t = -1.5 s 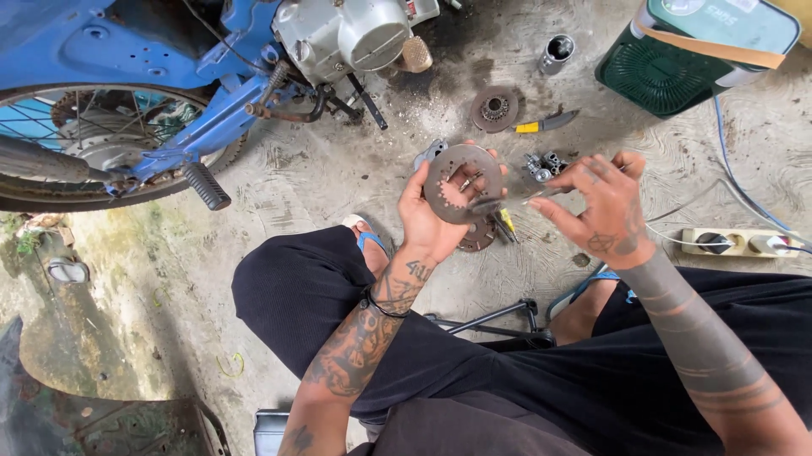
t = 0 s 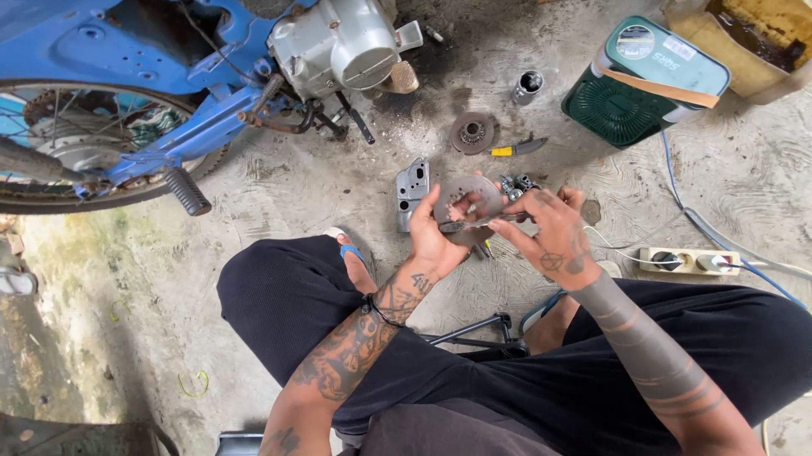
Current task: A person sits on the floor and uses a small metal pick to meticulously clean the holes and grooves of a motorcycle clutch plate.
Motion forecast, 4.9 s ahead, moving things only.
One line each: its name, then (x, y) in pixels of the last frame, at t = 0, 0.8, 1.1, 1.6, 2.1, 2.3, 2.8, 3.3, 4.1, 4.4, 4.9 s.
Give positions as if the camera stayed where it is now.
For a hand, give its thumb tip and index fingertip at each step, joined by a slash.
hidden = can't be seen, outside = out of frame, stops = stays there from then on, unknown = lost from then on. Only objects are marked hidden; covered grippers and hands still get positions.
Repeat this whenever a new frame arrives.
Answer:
toothed metal clutch plate: (468, 203) (498, 212) (525, 176) (555, 232) (464, 190) (493, 191) (521, 205) (516, 212) (469, 214) stops
small wire brush: (488, 222) (540, 190) (582, 158) (615, 202) (512, 160) (540, 158) (570, 174) (567, 177) (504, 204) (501, 203) (487, 209)
left hand: (434, 177)/(471, 180) (454, 179)/(457, 163) (493, 313)/(513, 244) (651, 423)/(664, 359) (562, 384)/(580, 334) (618, 379)/(630, 332) (607, 390)/(623, 353) (470, 195)/(488, 200) (437, 193)/(474, 178) (433, 196)/(469, 178) (433, 197)/(474, 168)
right hand: (486, 226)/(507, 215) (523, 195)/(521, 208) (615, 294)/(650, 197) (615, 301)/(639, 233) (602, 254)/(610, 229) (586, 251)/(593, 232) (564, 199)/(568, 193) (544, 190)/(541, 198) (528, 216)/(511, 198) (524, 224)/(512, 186) (507, 232)/(492, 201)

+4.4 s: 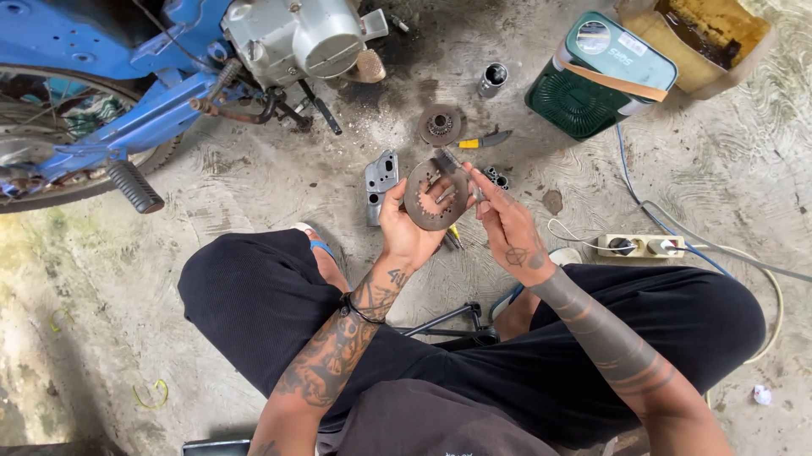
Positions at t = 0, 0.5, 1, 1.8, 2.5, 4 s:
small wire brush: (469, 184) (456, 191) (457, 198) (463, 184) (455, 192) (464, 185)
right hand: (492, 204)/(480, 166) (475, 213)/(460, 182) (475, 215)/(456, 187) (490, 204)/(469, 170) (480, 215)/(457, 184) (491, 209)/(468, 175)

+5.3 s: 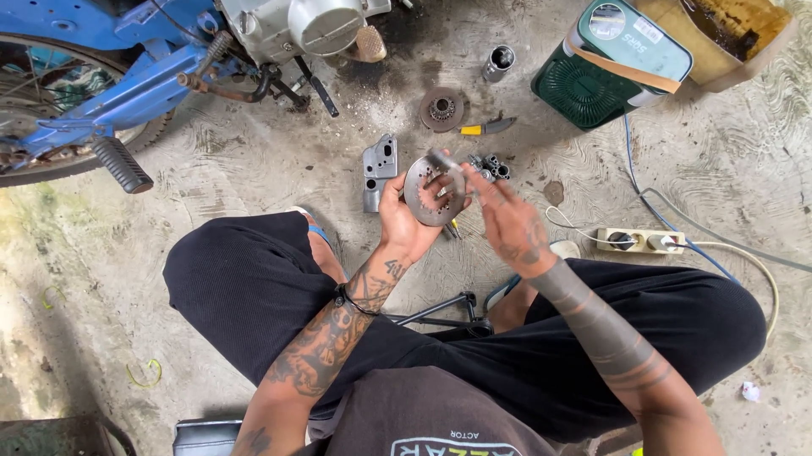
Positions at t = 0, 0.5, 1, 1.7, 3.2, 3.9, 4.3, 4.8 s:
toothed metal clutch plate: (434, 190) (431, 192) (434, 202) (435, 239) (433, 215) (437, 201) stops
small wire brush: (462, 174) (444, 193) (439, 195) (437, 234) (440, 212) (442, 211) (457, 204) (449, 202)
left hand: (401, 174)/(439, 153) (398, 175)/(439, 151) (402, 188)/(439, 165) (432, 223)/(442, 210) (429, 200)/(441, 190) (402, 173)/(447, 168) (413, 174)/(452, 170) (412, 171)/(452, 166)
right hand: (486, 201)/(461, 164) (470, 222)/(447, 189) (466, 225)/(450, 197) (449, 245)/(437, 231) (454, 229)/(448, 190) (460, 229)/(453, 224) (468, 215)/(469, 226) (465, 216)/(465, 215)

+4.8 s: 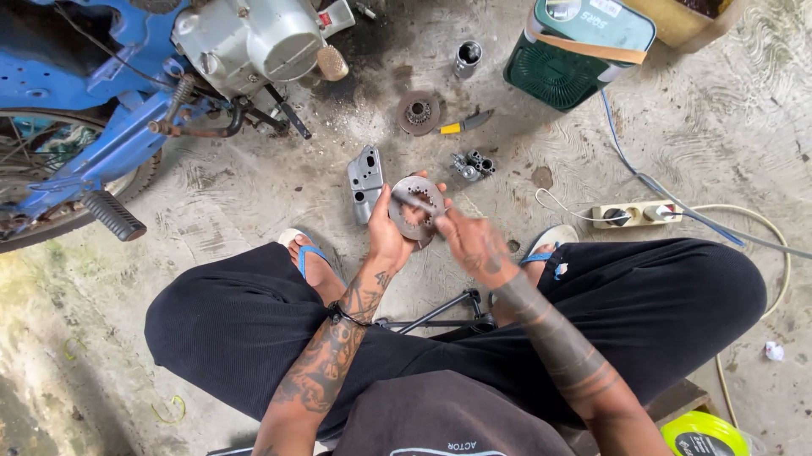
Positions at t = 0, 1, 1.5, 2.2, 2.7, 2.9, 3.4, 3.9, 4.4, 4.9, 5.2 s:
small wire brush: (425, 208) (431, 205) (441, 198) (438, 199) (429, 205) (431, 205) (440, 198) (427, 212) (442, 198) (425, 210) (432, 206)
right hand: (442, 219)/(444, 218) (441, 216)/(447, 216) (454, 211)/(462, 220) (449, 212)/(459, 217) (437, 217)/(444, 215) (438, 216)/(447, 212) (452, 208)/(458, 218) (442, 221)/(447, 219) (452, 211)/(462, 219) (439, 224)/(445, 223) (440, 218)/(452, 221)

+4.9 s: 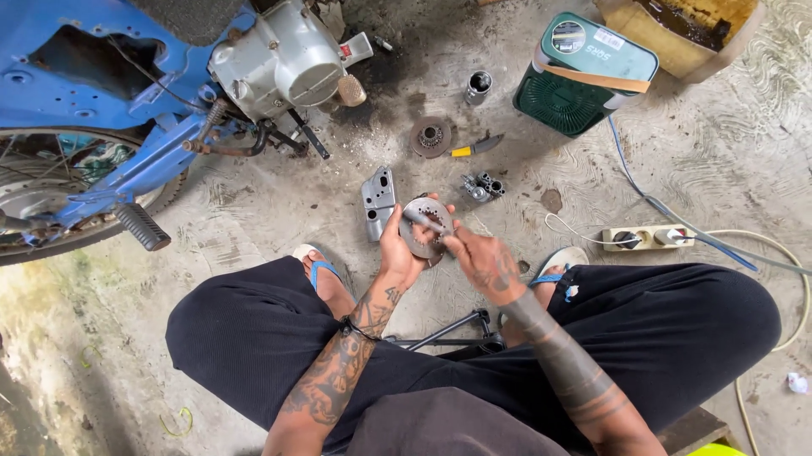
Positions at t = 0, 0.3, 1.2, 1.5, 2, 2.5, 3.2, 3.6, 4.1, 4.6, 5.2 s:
small wire brush: (434, 227) (441, 222) (437, 226) (443, 224) (447, 219) (444, 221) (436, 230) (436, 229) (449, 219) (440, 225) (442, 226)

